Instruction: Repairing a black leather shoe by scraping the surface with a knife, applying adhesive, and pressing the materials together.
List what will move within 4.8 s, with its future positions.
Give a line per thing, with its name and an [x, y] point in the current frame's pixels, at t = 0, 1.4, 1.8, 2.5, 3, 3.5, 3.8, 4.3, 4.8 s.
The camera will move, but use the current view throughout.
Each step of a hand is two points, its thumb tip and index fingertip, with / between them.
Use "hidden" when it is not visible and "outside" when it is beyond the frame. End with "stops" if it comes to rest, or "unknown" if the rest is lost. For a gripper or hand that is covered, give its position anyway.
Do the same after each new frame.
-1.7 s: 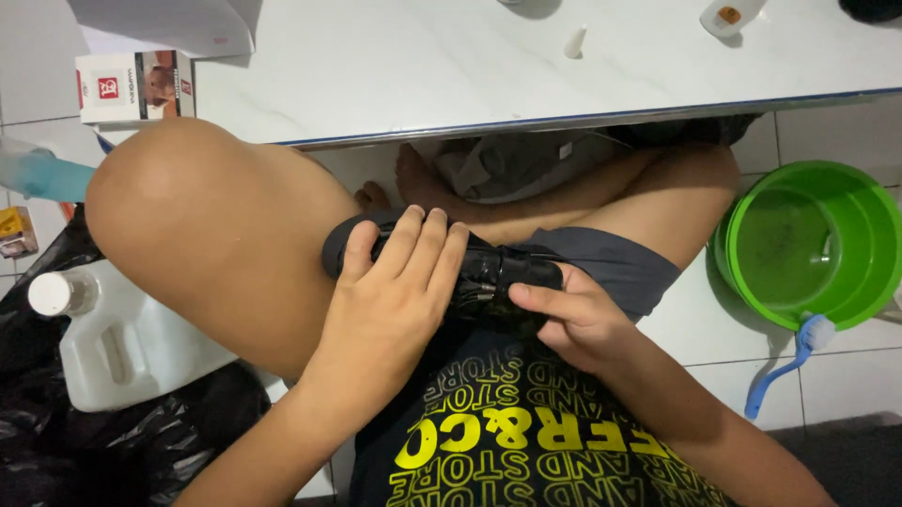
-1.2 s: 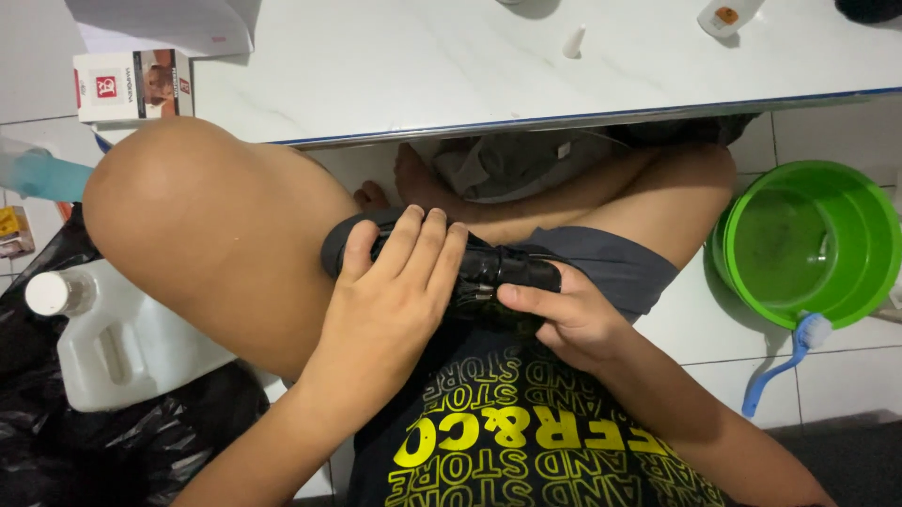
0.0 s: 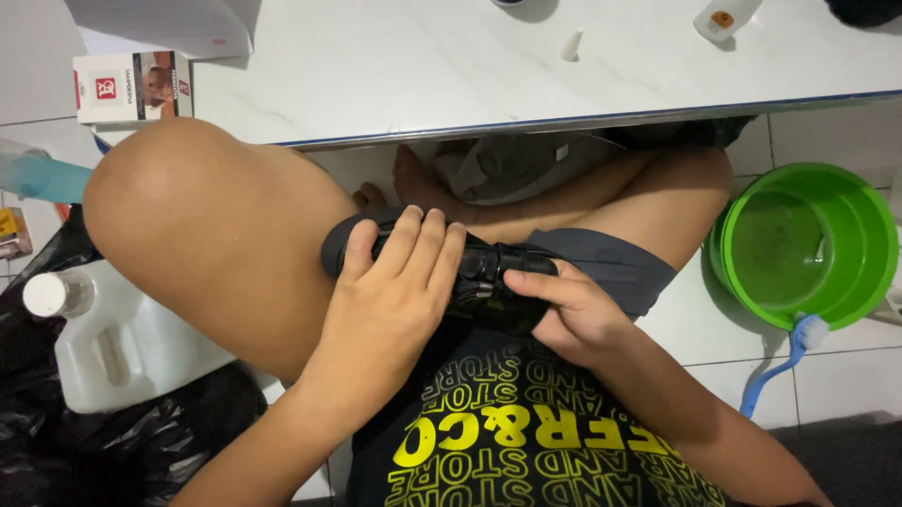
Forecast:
black leather tassel loafer: [465, 275] [475, 281] [558, 259] [584, 260] [640, 283] [676, 215] [709, 180] [683, 88] [624, 3]
black bottle with white cap: [507, 3] [507, 3] [507, 3] [507, 3] [507, 3] outside outside outside outside
small white glue cap: [571, 46] [571, 46] [571, 46] [571, 46] [571, 46] [571, 46] [571, 46] outside hidden
left hand: [435, 284]/[451, 216] [449, 282]/[463, 221] [468, 289]/[500, 179] [553, 296]/[526, 245] [519, 38]/[527, 42] outside outside [519, 16]/[510, 7] outside
right hand: [513, 280]/[485, 272] [586, 299]/[488, 271] [673, 321]/[668, 199] [646, 291]/[646, 224] [758, 344]/[794, 281] [786, 285]/[860, 257] [824, 247]/[899, 226] [778, 145]/[853, 109] [729, 19]/outside

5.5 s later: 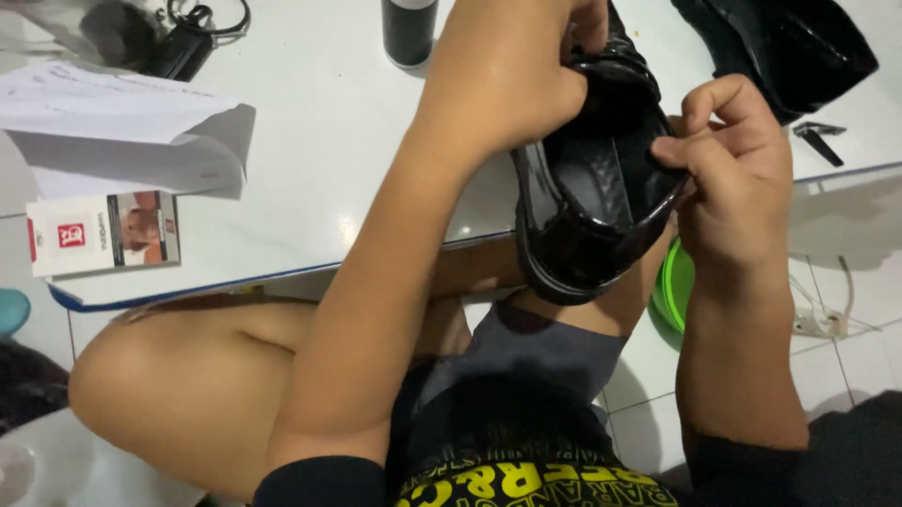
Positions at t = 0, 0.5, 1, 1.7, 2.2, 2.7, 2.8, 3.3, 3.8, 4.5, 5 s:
black leather tassel loafer: [599, 141] [586, 133] [576, 126] [575, 153] [579, 172] [542, 249] [548, 249] [550, 258] [545, 262] [509, 253] [511, 250]
left hand: [559, 76]/[580, 57] [544, 86]/[564, 63] [535, 114]/[532, 70] [612, 238]/[575, 235] [555, 287]/[491, 234] [512, 304]/[523, 228] [521, 307]/[540, 243] [536, 325]/[532, 222] [531, 313]/[529, 212] [496, 323]/[508, 209] [497, 319]/[509, 220]
right hand: [670, 150]/[694, 125] [648, 150]/[668, 135] [612, 198]/[581, 164] [595, 136]/[603, 186] [653, 184]/[626, 205] [585, 374]/[574, 276] [572, 377]/[575, 278] [582, 343]/[586, 277] [577, 342]/[574, 274] [569, 312]/[543, 271] [561, 295]/[538, 257]

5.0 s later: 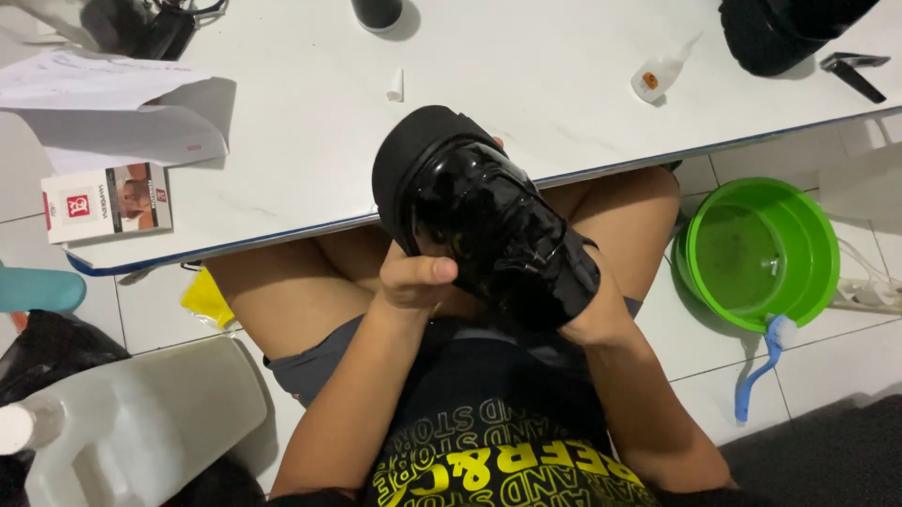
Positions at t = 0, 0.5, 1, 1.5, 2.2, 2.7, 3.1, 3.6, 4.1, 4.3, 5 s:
left hand: [459, 278]/[464, 179] [461, 286]/[464, 190] [459, 271]/[460, 188] [465, 259]/[468, 182] [457, 251]/[464, 189] [466, 253]/[473, 197] [471, 251]/[472, 190] [464, 246]/[471, 189] [462, 246]/[470, 191] [455, 243]/[464, 187] [475, 265]/[476, 192]
right hand: [550, 268]/[526, 231] [560, 258]/[541, 229] [564, 261]/[544, 230] [565, 265]/[546, 232] [568, 268]/[548, 233] [566, 268]/[546, 231] stops

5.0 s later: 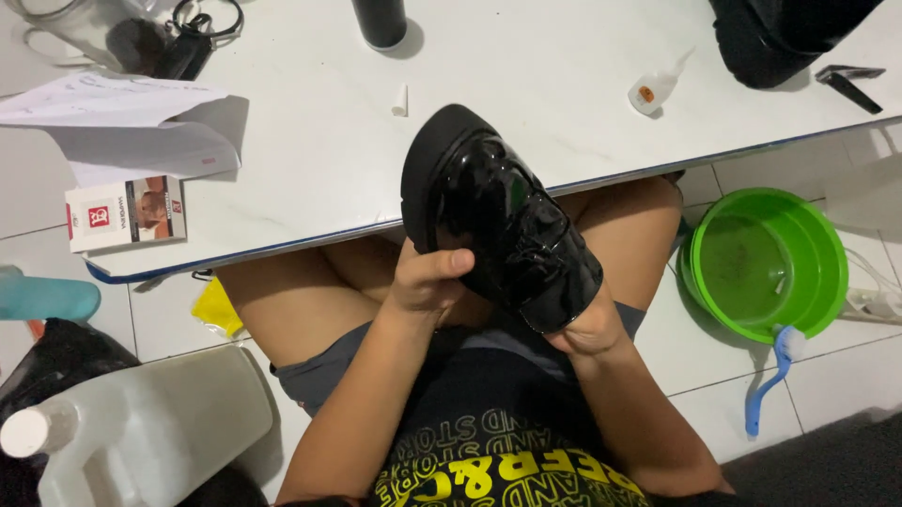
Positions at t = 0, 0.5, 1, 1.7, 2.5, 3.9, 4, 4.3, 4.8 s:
black leather tassel loafer: [500, 221] [491, 219] [494, 219] [493, 222] [496, 215] [481, 233] [489, 238] [492, 239] [487, 249]
left hand: [476, 266]/[477, 196] [462, 260]/[469, 195] [462, 261]/[470, 204] [464, 266]/[470, 193] [460, 258]/[469, 197] [461, 294]/[468, 161] [460, 294]/[468, 156] [466, 308]/[478, 187] [477, 339]/[482, 176]
right hand: [570, 275]/[546, 231] [575, 276]/[550, 230] [580, 281]/[554, 233] [584, 288]/[556, 237] [586, 291]/[555, 237] [585, 354]/[526, 246] [570, 314]/[541, 246] [588, 305]/[547, 242] [566, 306]/[538, 243]

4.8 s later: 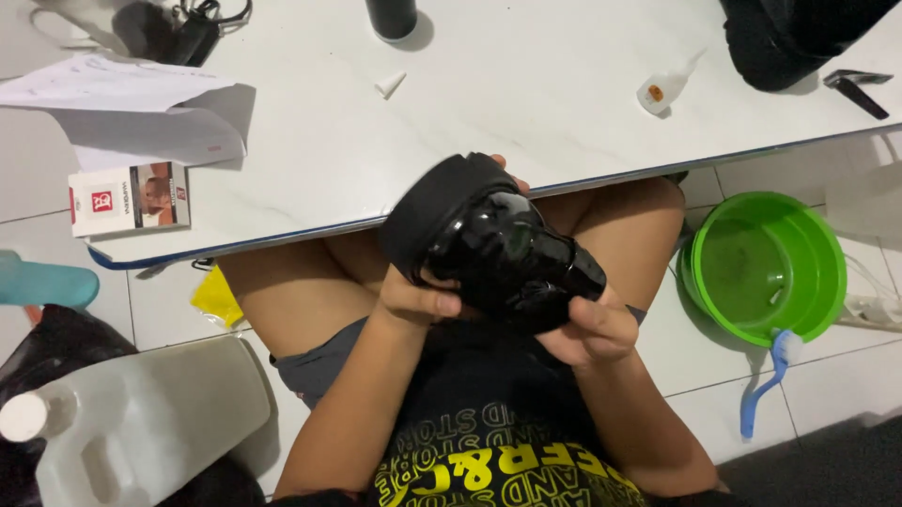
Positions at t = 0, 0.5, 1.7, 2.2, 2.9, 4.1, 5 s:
black leather tassel loafer: [490, 246] [478, 228] [473, 229] [471, 229] [483, 224] [481, 211] [548, 197]
left hand: [480, 337]/[488, 172] [456, 284]/[458, 148] [460, 305]/[450, 164] [448, 280]/[446, 140] [458, 291]/[450, 193] [455, 278]/[450, 184] [478, 94]/[532, 99]
right hand: [569, 305]/[542, 241] [552, 279]/[522, 233] [553, 253]/[513, 222] [533, 299]/[502, 235] [581, 299]/[518, 234] [556, 326]/[508, 217] [588, 231]/[566, 180]

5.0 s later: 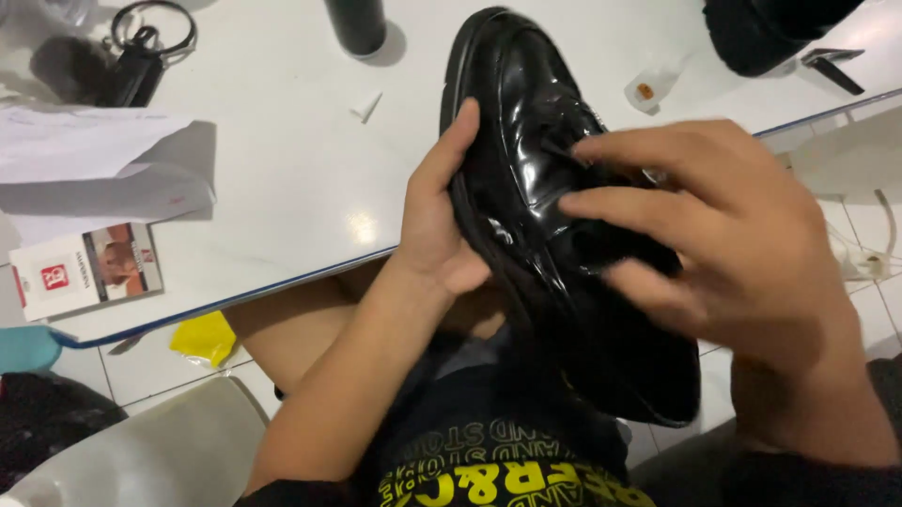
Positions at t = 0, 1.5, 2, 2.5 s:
black leather tassel loafer: [557, 218] [497, 135] [487, 132] [462, 137]
left hand: [471, 110]/[531, 112] [445, 74]/[453, 43] [439, 72]/[451, 37] [466, 49]/[470, 17]

